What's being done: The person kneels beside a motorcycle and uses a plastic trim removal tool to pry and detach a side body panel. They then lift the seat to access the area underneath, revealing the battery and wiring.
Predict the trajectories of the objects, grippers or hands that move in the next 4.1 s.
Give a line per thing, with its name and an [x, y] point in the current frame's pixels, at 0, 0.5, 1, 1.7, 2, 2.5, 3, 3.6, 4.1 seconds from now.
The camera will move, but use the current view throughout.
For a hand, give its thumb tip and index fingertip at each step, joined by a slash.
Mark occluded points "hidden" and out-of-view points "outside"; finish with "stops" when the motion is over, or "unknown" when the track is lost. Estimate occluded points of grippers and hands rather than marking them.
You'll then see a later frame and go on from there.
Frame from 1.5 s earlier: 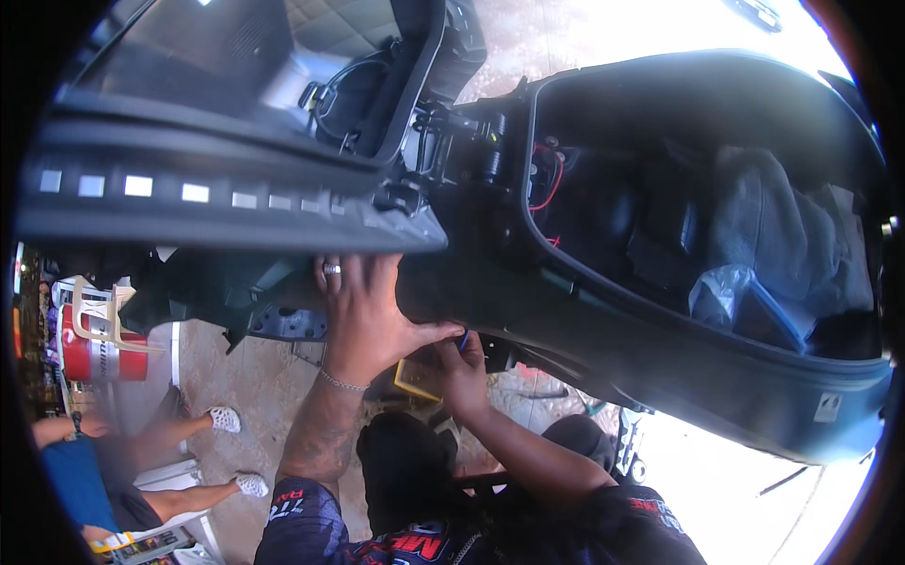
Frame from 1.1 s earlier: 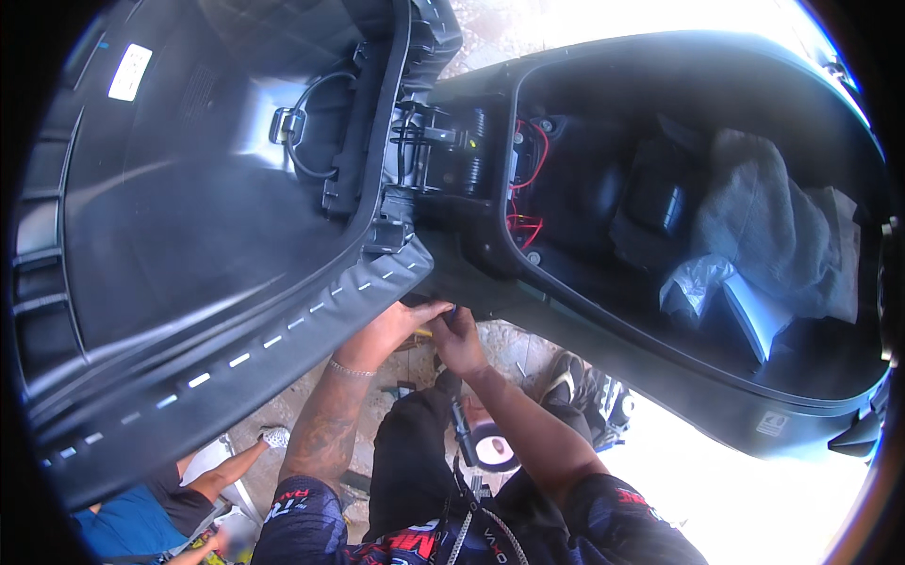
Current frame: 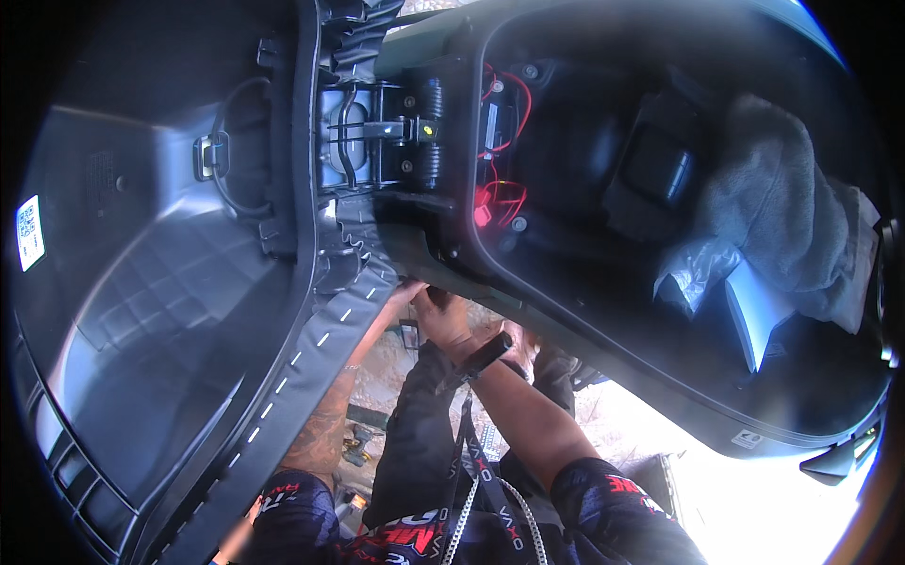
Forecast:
black cordless power driver: hidden hidden hidden hidden hidden hidden [588, 353] [692, 506] [703, 199]
left hand: [440, 290]/[402, 247] [439, 291]/[407, 249] [417, 291]/[391, 261] [392, 290]/[365, 245] [387, 274]/[350, 230] [392, 255]/[349, 214] [386, 264]/[330, 216] [416, 266]/[363, 219] [426, 272]/[386, 241]
right hand: [411, 285]/[409, 272] [416, 286]/[413, 276] [423, 287]/[412, 287] [439, 305]/[431, 299] [454, 312]/[450, 306] [571, 380]/[574, 373] [603, 361]/[596, 362] [712, 543]/[722, 525] unknown

